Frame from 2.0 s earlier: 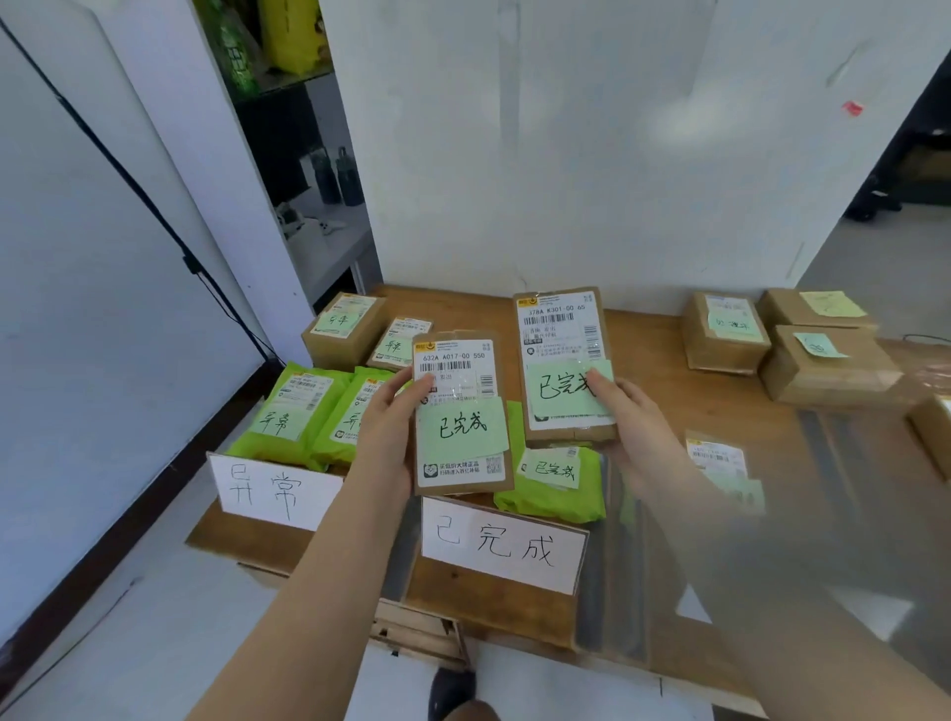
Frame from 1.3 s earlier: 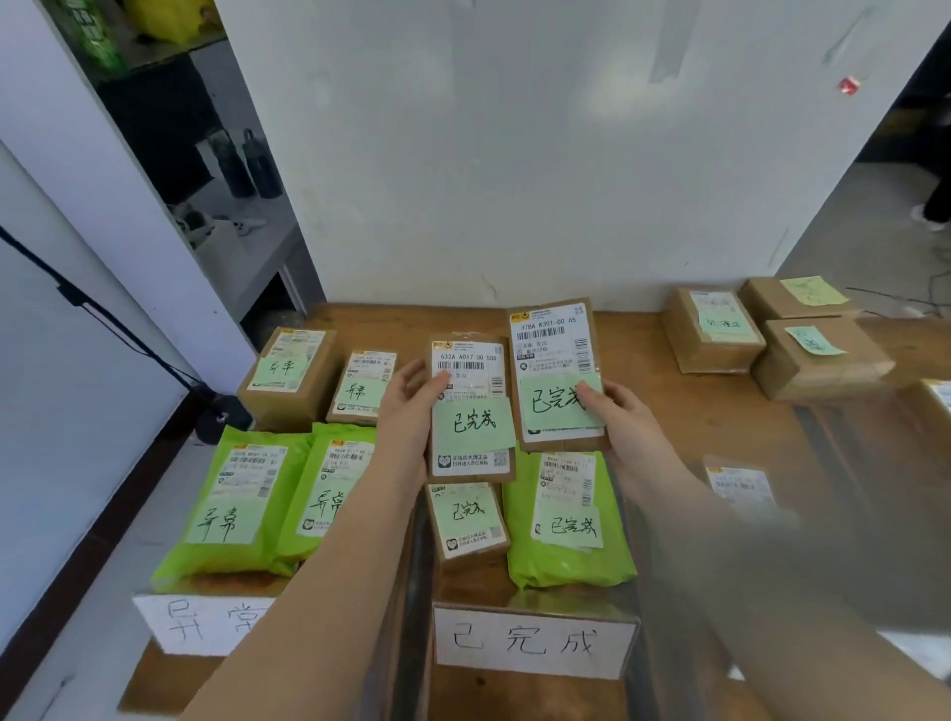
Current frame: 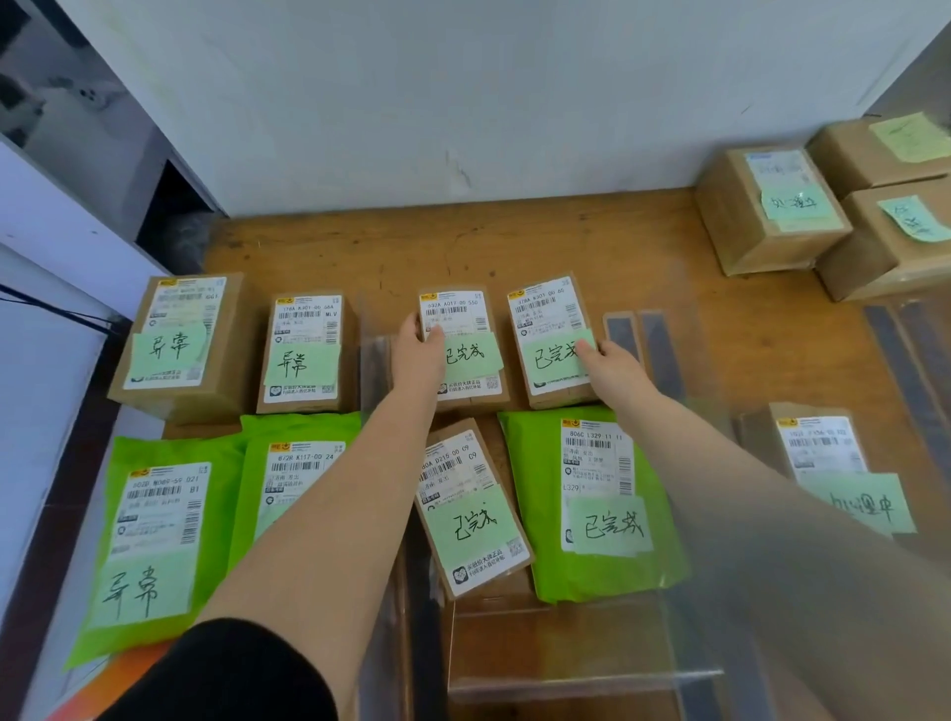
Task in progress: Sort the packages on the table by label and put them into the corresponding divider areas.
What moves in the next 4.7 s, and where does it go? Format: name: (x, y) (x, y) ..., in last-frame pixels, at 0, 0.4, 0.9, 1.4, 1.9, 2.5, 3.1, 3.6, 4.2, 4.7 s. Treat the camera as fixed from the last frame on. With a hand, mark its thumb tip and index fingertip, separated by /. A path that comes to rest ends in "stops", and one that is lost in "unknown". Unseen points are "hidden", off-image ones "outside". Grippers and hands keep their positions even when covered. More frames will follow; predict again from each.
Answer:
small cardboard box with shipping label and green 已完成 note: (470, 508) (470, 508) (462, 485) (446, 499) stops
cardboard box with shipping label and green 处理中 note: (773, 207) (773, 207) (773, 207) (773, 207) (773, 207) (773, 207) (773, 207) (766, 202) (820, 178) outside
left hand: (435, 328)/(430, 310) (474, 366)/(443, 325) (532, 530)/(504, 447) (607, 457)/(589, 370) outside outside (912, 226)/(869, 176) (805, 218)/(762, 201) (868, 215)/(825, 184) outside
right hand: (580, 337)/(579, 343) (563, 365)/(569, 341) (558, 536)/(569, 456) (667, 494)/(666, 423) outside outside outside (812, 222)/(825, 206) (910, 203)/(916, 169) outside

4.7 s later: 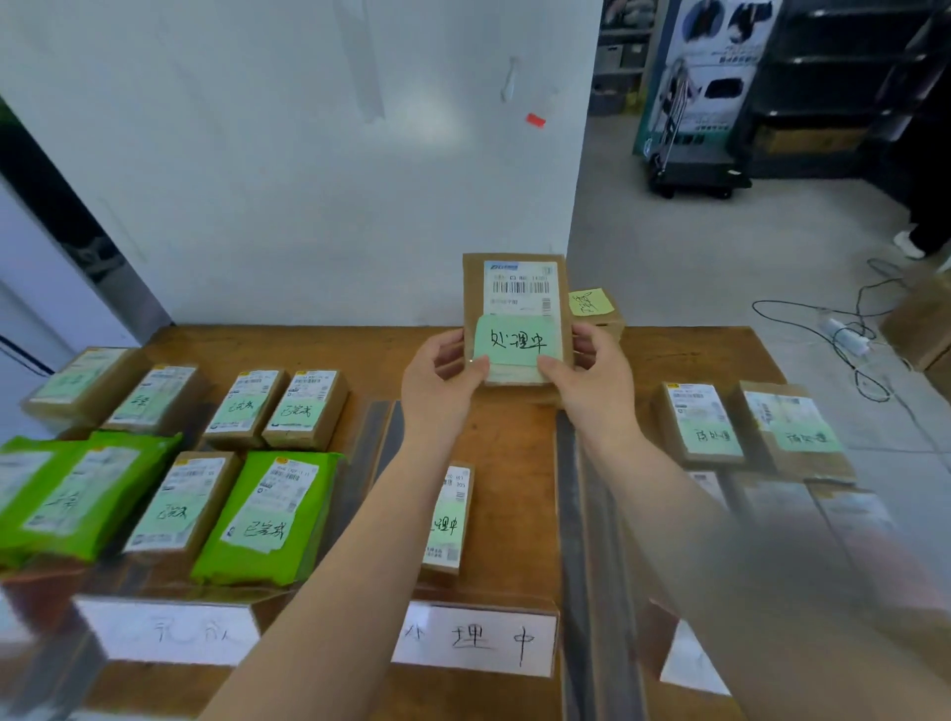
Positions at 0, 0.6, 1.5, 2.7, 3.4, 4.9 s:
cardboard box with shipping label and green 处理中 note: (517, 318) (522, 423) (516, 520) stops
plain cardboard box with green 处理中 note: (582, 360) (582, 360) (582, 360) (577, 361) (577, 352) (337, 398)
left hand: (484, 355)/(468, 329) (488, 468)/(473, 442) (483, 527)/(473, 505) (537, 341)/(518, 324) (551, 341)/(537, 329) (285, 470)/(268, 430)
right hand: (541, 354)/(568, 320) (546, 467)/(570, 432) (545, 549)/(552, 513) (606, 335)/(618, 322) (604, 327)/(619, 325) (341, 466)/(402, 385)

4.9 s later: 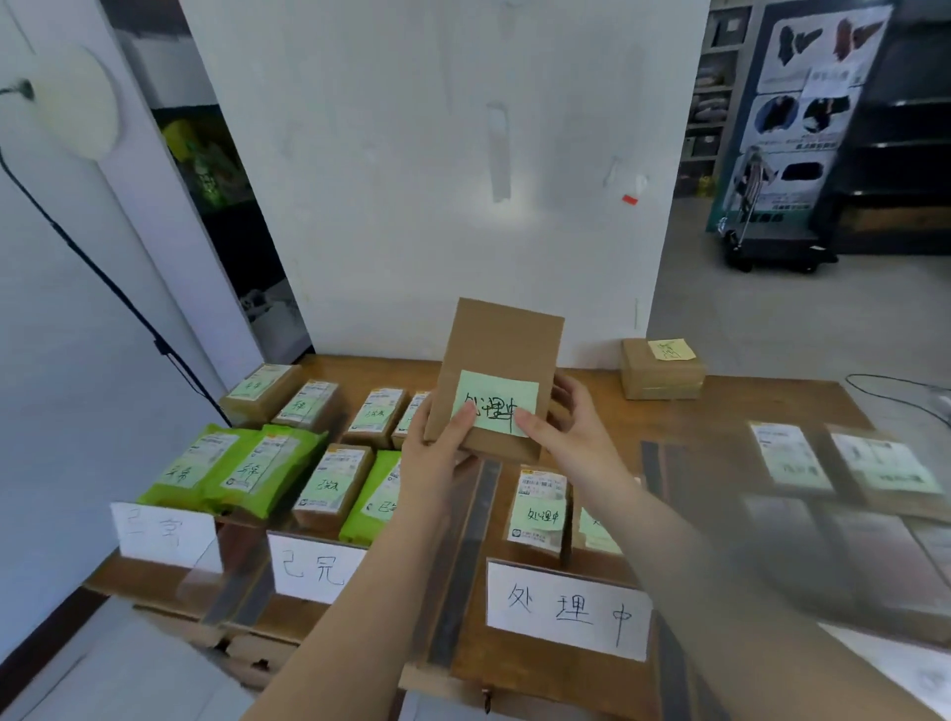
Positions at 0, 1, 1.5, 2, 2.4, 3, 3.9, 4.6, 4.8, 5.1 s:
plain cardboard box with green 处理中 note: (496, 378) (526, 365) (553, 397) (550, 433) stops
plain cardboard box with yellow 已完成 note: (661, 367) (661, 367) (661, 367) (661, 367) (661, 367) (659, 366) (598, 316) (346, 415) (235, 491) (123, 570)
left hand: (476, 408)/(459, 388) (498, 376)/(492, 367) (536, 405)/(523, 405) (534, 433)/(529, 442) (560, 391)/(541, 378) (644, 352)/(629, 346) (574, 313)/(557, 296) (288, 410)/(286, 405) (137, 479)/(164, 466) (29, 545)/(51, 520)
right hand: (511, 409)/(545, 369) (550, 371)/(565, 361) (574, 398)/(581, 394) (565, 435)/(572, 436) (582, 389)/(603, 380) (671, 359)/(696, 353) (629, 305)/(640, 305) (389, 401)/(391, 389) (276, 482)/(282, 456) (156, 584)/(159, 557)

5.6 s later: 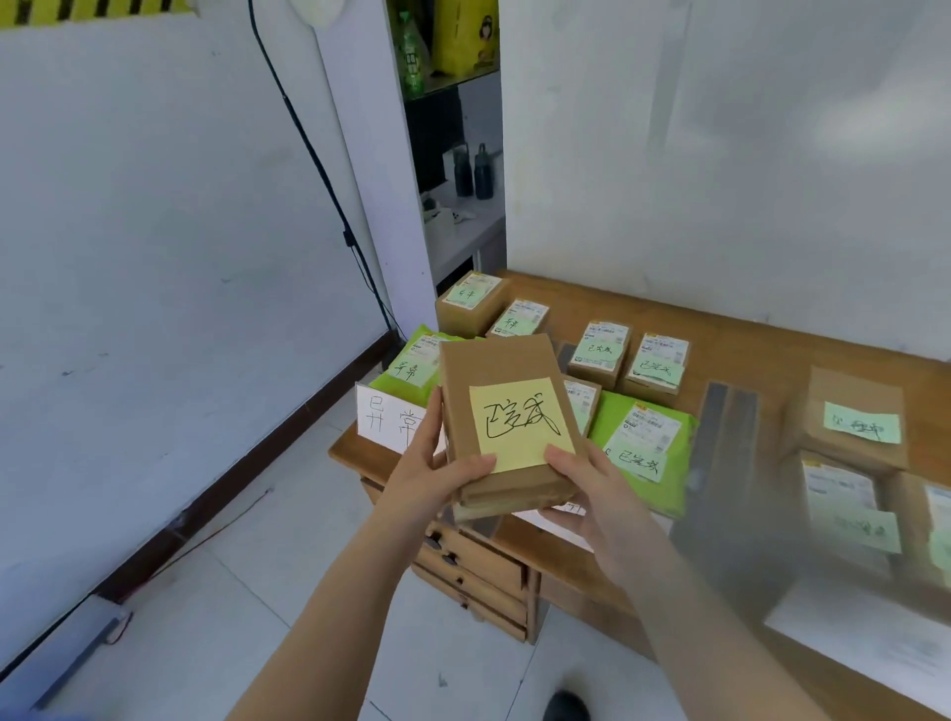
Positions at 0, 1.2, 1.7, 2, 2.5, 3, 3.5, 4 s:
plain cardboard box with yellow 已完成 note: (508, 422) (718, 324) (706, 334) (695, 350) (692, 356) stops
left hand: (509, 457)/(447, 377) (674, 344)/(674, 328) (665, 351)/(669, 342) (662, 351)/(661, 342) (624, 361)/(615, 338) (621, 370)/(611, 345) (613, 365)/(597, 339) (618, 373)/(607, 347)
right hand: (541, 446)/(545, 427) (722, 331)/(762, 336) (694, 332)/(739, 343) (704, 358)/(720, 364) (678, 357)/(703, 334) (651, 365)/(673, 343) (650, 368)/(672, 346) (656, 377)/(668, 349)

